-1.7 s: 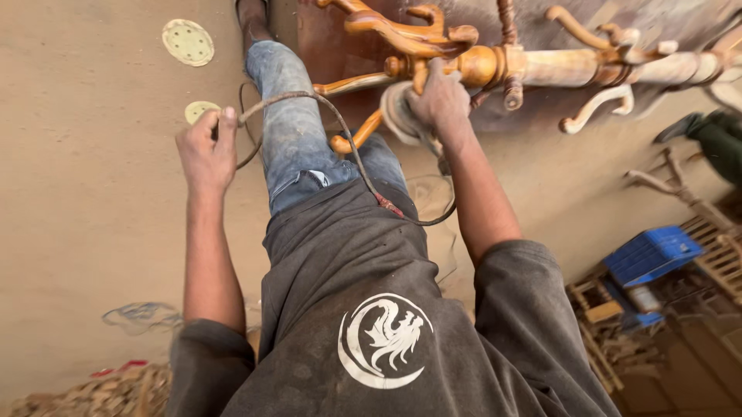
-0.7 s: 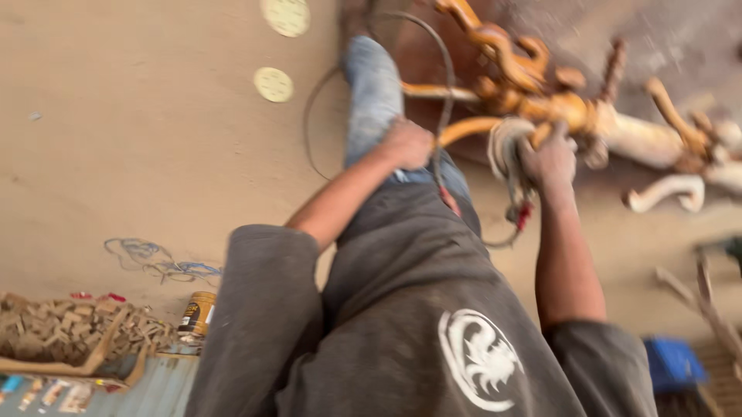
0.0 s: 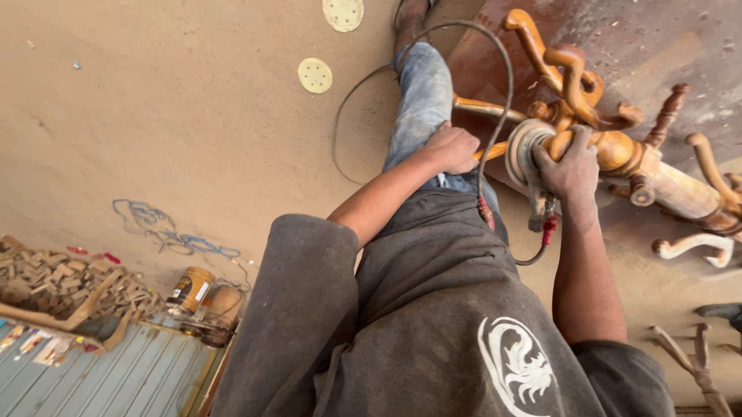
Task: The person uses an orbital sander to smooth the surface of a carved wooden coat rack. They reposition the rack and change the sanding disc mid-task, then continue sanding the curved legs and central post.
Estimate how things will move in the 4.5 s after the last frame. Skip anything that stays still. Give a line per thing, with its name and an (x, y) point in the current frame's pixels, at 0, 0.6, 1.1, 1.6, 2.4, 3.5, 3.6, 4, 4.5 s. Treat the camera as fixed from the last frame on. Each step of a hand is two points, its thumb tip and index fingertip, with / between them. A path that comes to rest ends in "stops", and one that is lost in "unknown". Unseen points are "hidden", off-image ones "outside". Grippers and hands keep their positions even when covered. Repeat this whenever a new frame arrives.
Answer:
orbital sander with orange top: (543, 156) (573, 174) outside outside (330, 310) (276, 250) (275, 250) (297, 228) (305, 252)
sander air hose with red tape: (508, 98) (498, 75) (482, 223) (420, 298) (227, 261) (194, 225) (195, 223) (200, 212) (199, 218)
carved wooden coat rack: (667, 185) (660, 175) (670, 203) stops
worn sanding disc with frayed edge: hidden hidden outside outside (455, 182) (391, 129) (394, 127) (405, 123) (412, 137)
left hand: (475, 164)/(462, 161) (475, 150)/(480, 139) (410, 186)/(428, 156) (363, 188)/(354, 177) (220, 202)/(242, 201) (270, 266)/(269, 226) (270, 265)/(271, 222) (279, 262)/(285, 215) (276, 267)/(288, 236)
right hand: (533, 146)/(573, 124) (559, 179)/(619, 166) outside outside (347, 328)/(361, 297) (303, 282)/(306, 275) (296, 284)/(304, 275) (241, 287)/(238, 294) (301, 324)/(300, 322)

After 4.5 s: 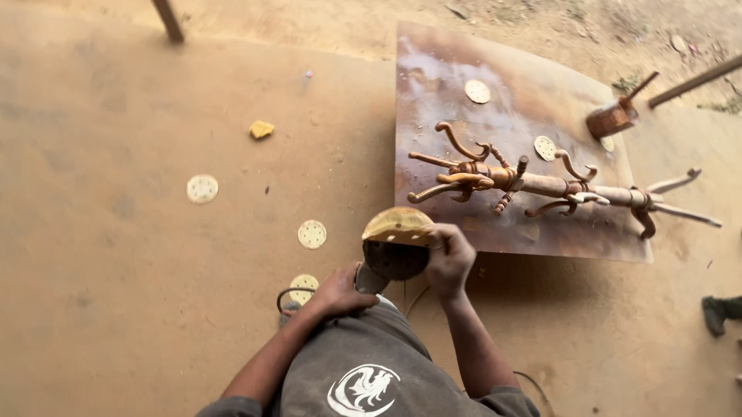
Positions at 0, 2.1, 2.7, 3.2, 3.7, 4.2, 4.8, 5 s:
orbital sander with orange top: (392, 257) outside outside (242, 394) (222, 287) (294, 223) (337, 203) (335, 210)
sander air hose with red tape: (283, 297) outside (355, 416) (336, 400) (311, 378) (275, 348) (322, 328) (310, 336)
worn sanding disc with frayed edge: (399, 227) hidden hidden (487, 82) stops
fresh yellow sanding disc: (304, 287) hidden (295, 282) (395, 251) (368, 258) (340, 199) (455, 167) (496, 195)
left hand: (374, 299)/(368, 272) outside outside (263, 314)/(257, 323) (250, 299)/(235, 305) (312, 272)/(300, 262) (349, 252)/(336, 247) (347, 258)/(327, 253)

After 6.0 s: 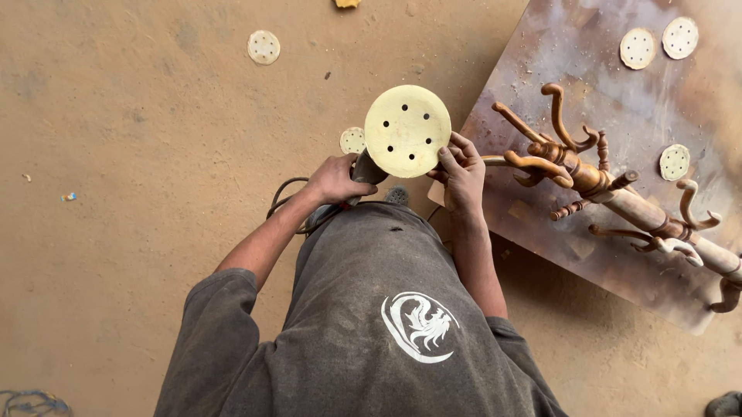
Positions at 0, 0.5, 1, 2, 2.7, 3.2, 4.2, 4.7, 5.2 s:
orbital sander with orange top: (388, 151) (387, 147) (390, 146) (395, 134) (440, 135) (459, 134) (564, 227) (566, 220) (537, 201)
sander air hose with red tape: (278, 195) (278, 192) (279, 187) (303, 215) (329, 231) (373, 227) (420, 249) (425, 259) (437, 250)
fresh yellow sanding disc: (407, 131) (406, 127) (411, 126) (403, 104) (426, 105) (443, 100) (544, 219) (546, 217) (518, 197)
left hand: (371, 192)/(357, 167) (371, 189)/(356, 164) (376, 186)/(360, 160) (362, 171)/(374, 157) (366, 182)/(402, 183) (395, 161)/(418, 168) (440, 173)/(431, 155) (496, 211)/(487, 205) (496, 215)/(487, 205)
right hand: (444, 147)/(446, 133) (442, 142)/(443, 131) (444, 141)/(447, 130) (483, 151)/(483, 137) (443, 153)/(493, 128) (482, 157)/(527, 133) (568, 220)/(592, 213) (565, 212)/(591, 207) (536, 195)/(556, 184)

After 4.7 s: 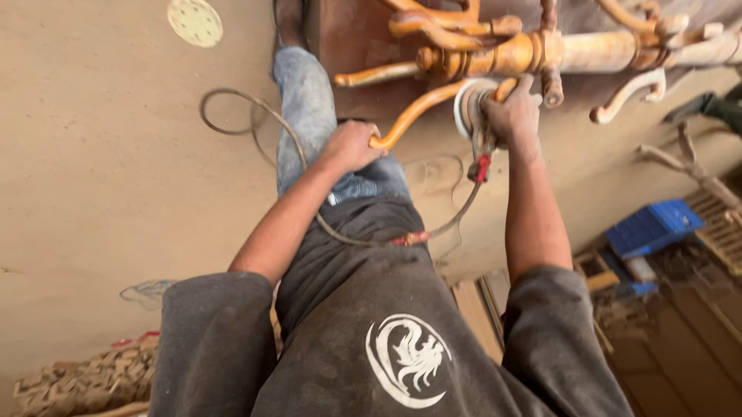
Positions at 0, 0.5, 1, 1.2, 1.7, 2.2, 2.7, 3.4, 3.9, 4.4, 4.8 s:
orbital sander with orange top: (483, 110) (442, 105) (417, 125) (396, 119) (399, 121) (398, 134) (385, 137) (380, 125) (502, 103) (496, 112) (511, 115)
sander air hose with red tape: (325, 225) (326, 238) (322, 230) (312, 228) (306, 221) (301, 227) (305, 231) (324, 226) (345, 232) (365, 232) (371, 235)
carved wooden coat rack: (589, 51) (592, 52) (589, 52) (593, 53) (565, 62) (472, 58) (421, 56) (544, 60) (597, 54) (605, 52) (610, 50)
fresh yellow sanding disc: (460, 109) (417, 106) (388, 126) (370, 112) (377, 106) (380, 118) (368, 121) (356, 115) (474, 108) (470, 117) (486, 117)
left hand: (385, 154)/(377, 139) (387, 157)/(378, 135) (384, 151)/(372, 113) (363, 105)/(355, 104) (345, 84)/(336, 96) (328, 94)/(319, 101) (301, 82)/(312, 96) (309, 86)/(347, 89) (383, 109)/(383, 118) (397, 103)/(397, 119) (407, 102)/(401, 119)
right hand: (482, 102)/(522, 77) (440, 100)/(470, 63) (412, 135)/(436, 92) (394, 135)/(421, 95) (392, 136)/(424, 111) (385, 145)/(422, 129) (372, 151)/(407, 129) (376, 140)/(401, 102) (499, 100)/(533, 60) (497, 106)/(528, 75) (508, 96)/(548, 68)

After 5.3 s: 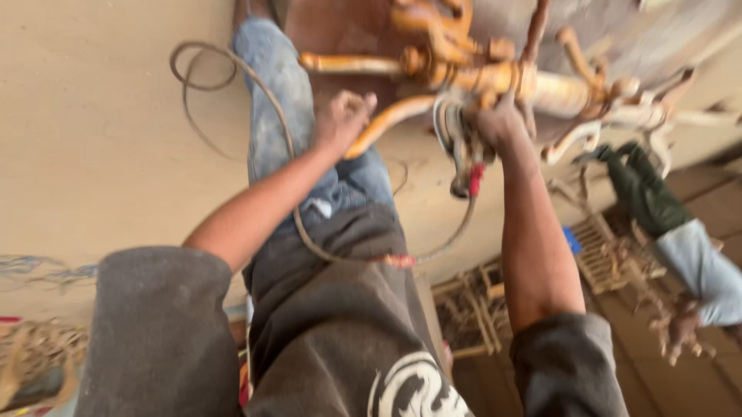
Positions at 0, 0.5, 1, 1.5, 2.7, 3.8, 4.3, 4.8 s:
orbital sander with orange top: (464, 132) (466, 127) (431, 118) (450, 124) (459, 117) (463, 120) (462, 131) (461, 130)
sander air hose with red tape: (304, 234) (312, 229) (284, 230) (288, 239) (299, 246) stops
fresh yellow sanding disc: (439, 125) (442, 122) (405, 112) (423, 119) (431, 112) (434, 116) (433, 127) (435, 127)
left hand: (373, 99)/(362, 107) (380, 98)/(367, 101) (365, 94)/(354, 96) (365, 101)/(355, 102) (374, 111)/(363, 109) stops
right hand: (464, 108)/(512, 85) (468, 119)/(502, 102) (435, 114)/(475, 93) (452, 116)/(491, 105) (457, 120)/(499, 104) (466, 118)/(501, 104) (464, 127)/(499, 114) (465, 127)/(498, 113)

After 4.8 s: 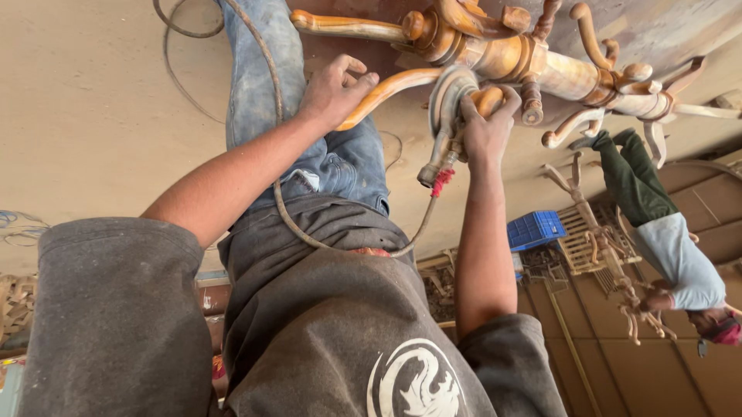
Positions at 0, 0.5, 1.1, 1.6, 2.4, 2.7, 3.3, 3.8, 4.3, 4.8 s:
orbital sander with orange top: (463, 104) (454, 103) (447, 98) (481, 153) (459, 111) (429, 131) (407, 99) (440, 113) (425, 122) (385, 147)
sander air hose with red tape: (288, 220) (282, 221) (278, 227) (281, 214) (276, 213) (253, 206) (368, 209) (446, 170) (394, 135) (290, 27)
carved wooden coat rack: (568, 76) (568, 76) (570, 79) (569, 76) (568, 78) (571, 77) (441, 42) (439, 47) (452, 49) (439, 52)
fresh yellow sanding disc: (435, 100) (425, 98) (420, 89) (460, 141) (432, 107) (407, 115) (392, 95) (413, 104) (407, 113) (375, 126)
left hand: (375, 77)/(360, 70) (373, 78)/(359, 72) (373, 76)/(360, 69) (371, 77)/(358, 70) (365, 77)/(354, 71) (347, 71)/(339, 67) (262, 43)/(252, 29) (226, 52)/(212, 32) (222, 65)/(215, 40) (239, 72)/(233, 49)
right hand: (467, 101)/(503, 88) (458, 103)/(497, 88) (452, 97)/(495, 80) (483, 152)/(514, 132) (459, 107)/(491, 78) (427, 141)/(464, 121) (417, 105)/(419, 75) (435, 130)/(453, 91) (427, 138)/(441, 100) (357, 164)/(403, 157)

